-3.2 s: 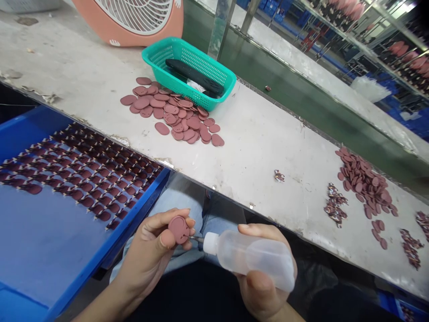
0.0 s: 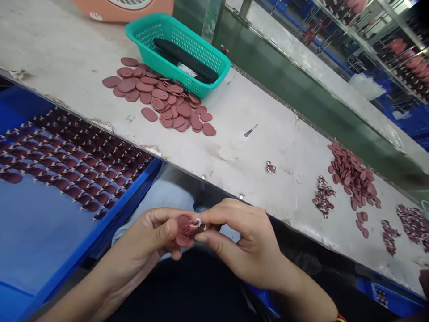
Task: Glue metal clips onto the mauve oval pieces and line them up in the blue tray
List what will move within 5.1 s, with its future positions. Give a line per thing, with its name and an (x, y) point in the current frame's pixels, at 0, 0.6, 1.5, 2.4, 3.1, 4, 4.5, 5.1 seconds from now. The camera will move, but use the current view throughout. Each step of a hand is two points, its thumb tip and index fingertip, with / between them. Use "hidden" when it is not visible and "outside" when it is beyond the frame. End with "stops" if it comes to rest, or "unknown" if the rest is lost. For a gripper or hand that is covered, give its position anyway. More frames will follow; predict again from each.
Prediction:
mauve oval piece: (184, 230) (186, 231) (191, 238) (187, 231) (179, 221) (145, 205) (20, 195) (28, 189)
metal clip: (198, 225) (197, 230) (199, 256) (191, 240) (185, 219) (137, 209) (4, 194) (13, 188)
left hand: (182, 219)/(198, 223) (186, 220)/(197, 231) (194, 233)/(199, 237) (186, 223)/(192, 227) (167, 214)/(183, 219) (121, 217)/(125, 217) (14, 190)/(7, 195) (28, 181)/(13, 184)
right hand: (198, 235)/(192, 226) (199, 240)/(192, 233) (203, 253)/(185, 249) (196, 241)/(184, 240) (186, 237)/(181, 215) (126, 228)/(120, 220) (169, 232)/(160, 230) (176, 223)/(168, 221)

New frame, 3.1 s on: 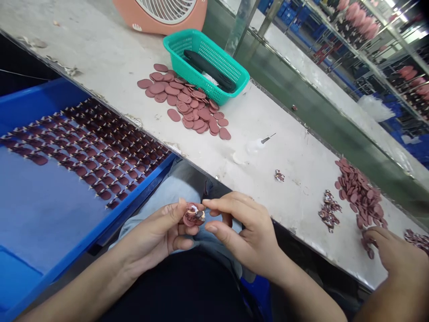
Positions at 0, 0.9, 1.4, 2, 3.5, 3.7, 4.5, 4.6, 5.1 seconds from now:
mauve oval piece: (192, 216) (161, 197) (44, 176) (50, 171) (49, 168) (45, 164) hidden hidden hidden
metal clip: (198, 214) (154, 199) (32, 173) (38, 169) (38, 165) (37, 161) hidden hidden hidden
green plastic basket with phone: (206, 66) (206, 66) (206, 66) (206, 66) (206, 66) (206, 66) (206, 66) (206, 66) (204, 52)
left hand: (191, 203)/(199, 212) (149, 202)/(149, 203) (45, 170)/(37, 173) (56, 163)/(40, 165) (57, 166)/(38, 161) unknown
right hand: (207, 226)/(203, 205) (151, 213)/(149, 204) (184, 224)/(177, 221) (190, 217)/(184, 213) (201, 223)/(195, 210) unknown

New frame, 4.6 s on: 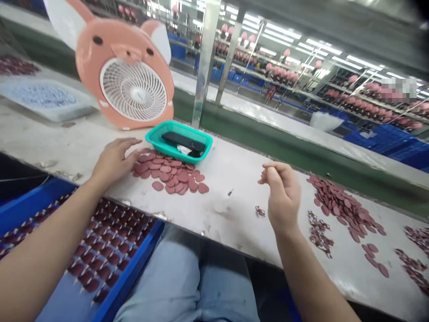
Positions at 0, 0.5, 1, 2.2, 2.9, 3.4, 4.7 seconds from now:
green plastic basket with phone: (179, 142) (177, 138) (179, 138) (176, 135) (180, 133) (182, 133) (188, 131)
pile of mauve oval pieces: (169, 173) (170, 175) (173, 174) (171, 185) (164, 184) stops
left hand: (146, 150)/(143, 143) (154, 154)/(156, 153) (157, 160)/(163, 156) (157, 172)/(161, 165) unknown
right hand: (267, 173)/(257, 171) (190, 161)/(190, 158) (192, 159)/(193, 155) (190, 156)/(190, 152) (195, 153)/(195, 147) (196, 152)/(197, 147) (214, 131)/(216, 129)

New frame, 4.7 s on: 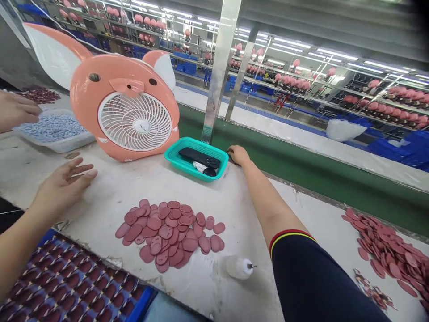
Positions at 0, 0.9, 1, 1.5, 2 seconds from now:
pile of mauve oval pieces: (168, 233) (170, 228) (170, 232) (177, 254) (177, 254)
metal clip: (229, 156) (286, 279) (283, 270) stops
left hand: (102, 170)/(84, 157) (194, 251)/(197, 244) (194, 254)/(199, 247) outside outside
right hand: (226, 153)/(228, 150) (276, 277)/(271, 259) (275, 301)/(271, 282) outside (233, 276)/(242, 254)

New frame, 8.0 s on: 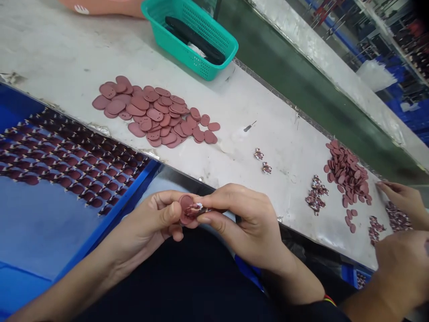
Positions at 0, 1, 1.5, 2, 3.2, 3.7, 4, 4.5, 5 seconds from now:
mauve oval piece: (187, 209) (187, 206) (188, 202) (178, 198) (158, 199) (132, 179) (14, 190) (38, 191) (25, 187)
metal clip: (199, 208) (189, 212) (191, 208) (180, 203) (153, 202) (109, 188) (4, 193) (27, 191) hidden
left hand: (187, 206)/(197, 208) (188, 202)/(197, 204) (191, 197)/(196, 202) (180, 194)/(188, 195) (136, 189)/(177, 192) (136, 189)/(133, 194) (38, 189)/(27, 190) (35, 187)/(28, 195) (32, 170)/outside
right hand: (201, 218)/(195, 207) (199, 219)/(189, 210) (197, 214)/(188, 207) (190, 206)/(179, 202) (165, 208)/(162, 200) (136, 196)/(129, 187) (148, 220)/(140, 216) (172, 206)/(162, 200) (220, 174)/(234, 154)

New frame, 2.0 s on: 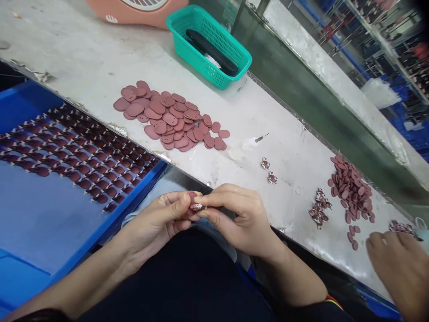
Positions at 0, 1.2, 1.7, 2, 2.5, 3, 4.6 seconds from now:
clear plastic glue bottle: (244, 148) (244, 148) (244, 148) (244, 148) (244, 148) (244, 148) (266, 175)
mauve oval piece: (192, 201) (173, 200) (148, 179) (33, 181) (49, 182) (40, 178) hidden
metal clip: (198, 207) (173, 204) (129, 187) (23, 183) (39, 182) hidden hidden
left hand: (196, 198)/(199, 199) (154, 190)/(189, 195) (151, 189)/(146, 194) (53, 181)/(42, 182) (46, 178)/(39, 185) (48, 162)/(8, 151) (175, 192)/(177, 179)
right hand: (203, 210)/(194, 206) (180, 210)/(178, 202) (150, 196)/(145, 187) (159, 221)/(153, 215) (181, 208)/(173, 202) (229, 180)/(247, 163) (252, 170)/(262, 160)

